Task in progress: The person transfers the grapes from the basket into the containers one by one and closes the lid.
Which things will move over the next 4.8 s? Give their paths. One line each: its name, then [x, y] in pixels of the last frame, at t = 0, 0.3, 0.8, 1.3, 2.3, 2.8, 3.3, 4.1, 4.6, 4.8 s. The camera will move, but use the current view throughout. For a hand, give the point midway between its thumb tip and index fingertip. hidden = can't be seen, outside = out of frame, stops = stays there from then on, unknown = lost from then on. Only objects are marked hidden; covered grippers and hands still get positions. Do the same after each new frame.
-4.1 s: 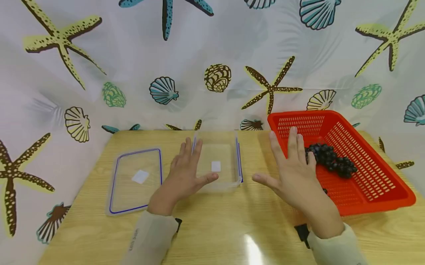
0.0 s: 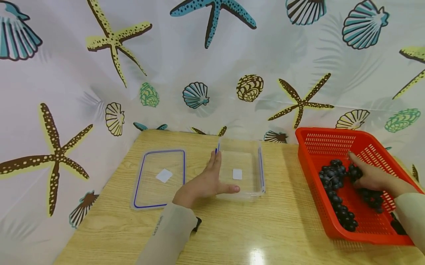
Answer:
bunch of dark grapes: [367, 193] [367, 188] [359, 176] [333, 164] [275, 148] [254, 153] [238, 161] [232, 165] [229, 164] [229, 163]
right hand: [325, 164] [326, 160] [320, 149] [298, 136] [249, 123] [232, 130] [220, 139] [216, 152] [215, 150] [220, 147]

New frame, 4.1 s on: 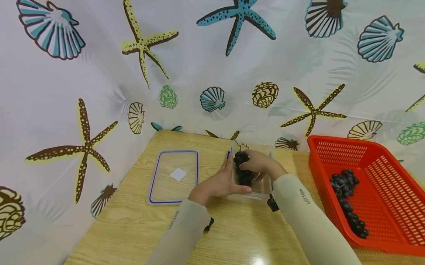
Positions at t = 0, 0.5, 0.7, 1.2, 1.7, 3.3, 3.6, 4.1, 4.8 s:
bunch of dark grapes: [344, 183] [344, 183] [344, 183] [344, 183] [344, 183] [358, 192] [358, 196] [357, 197] [356, 199]
right hand: [228, 155] [227, 153] [233, 150] [262, 136] [297, 141] [326, 172] [325, 175] [316, 176] [314, 182]

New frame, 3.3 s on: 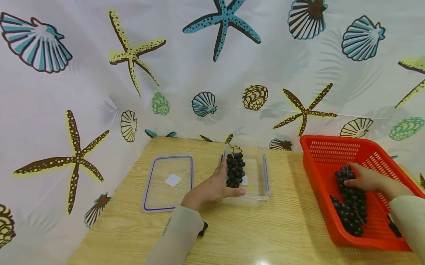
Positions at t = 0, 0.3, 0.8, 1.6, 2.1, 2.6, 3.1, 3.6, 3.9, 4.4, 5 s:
bunch of dark grapes: [352, 190] [352, 194] [351, 195] [351, 198] [350, 198] [350, 194] [349, 188] [352, 180] [350, 174] [336, 162] [314, 153]
right hand: [321, 171] [320, 174] [311, 175] [310, 181] [309, 181] [310, 177] [309, 171] [312, 158] [312, 150] [303, 141] [286, 135]

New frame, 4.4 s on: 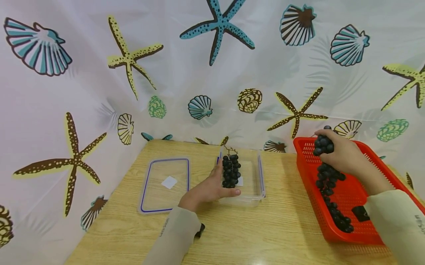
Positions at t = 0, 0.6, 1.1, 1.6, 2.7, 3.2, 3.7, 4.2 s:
bunch of dark grapes: [327, 162] [307, 154] [279, 152] [257, 163] [246, 171] [245, 174] [246, 170] [246, 170]
right hand: [296, 142] [280, 136] [256, 135] [237, 145] [227, 153] [224, 161] [235, 154] [288, 149]

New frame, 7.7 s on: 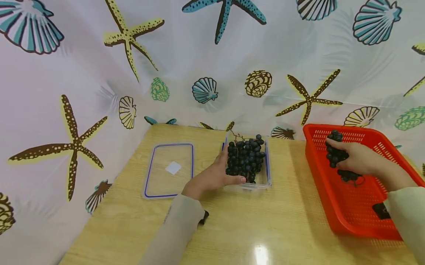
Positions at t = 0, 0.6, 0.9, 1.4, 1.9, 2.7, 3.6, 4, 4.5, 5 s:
bunch of dark grapes: [341, 157] [307, 137] [284, 132] [258, 142] [252, 153] [251, 155] [248, 156] [254, 160] stops
clear plastic lid with blue seal: [169, 170] [169, 170] [169, 170] [169, 170] [169, 170] [169, 170] [169, 170] [169, 170] [173, 169] [180, 168]
right hand: [306, 152] [278, 135] [260, 131] [237, 141] [231, 154] [224, 165] [218, 168] [223, 157] [181, 160] [188, 158]

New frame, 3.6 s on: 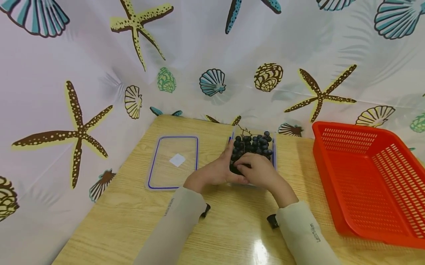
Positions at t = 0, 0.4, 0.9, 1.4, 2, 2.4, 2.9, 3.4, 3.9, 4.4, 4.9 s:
bunch of dark grapes: [257, 151] [264, 156] [264, 156] [264, 156] [264, 156] [264, 156] [264, 156] hidden hidden hidden hidden
clear plastic lid with blue seal: [173, 162] [173, 162] [176, 162] [184, 161] [191, 135] [208, 117] [224, 117] [243, 129] [253, 146] [254, 148] [255, 152]
left hand: [226, 155] [207, 144] [163, 148] [167, 141] [168, 117] [178, 104] [176, 105] [212, 121] [222, 134] [224, 135] [227, 143]
right hand: [222, 163] [228, 152] [186, 153] [192, 151] [204, 135] [218, 128] [239, 125] [246, 128] [255, 142] [255, 143] [256, 149]

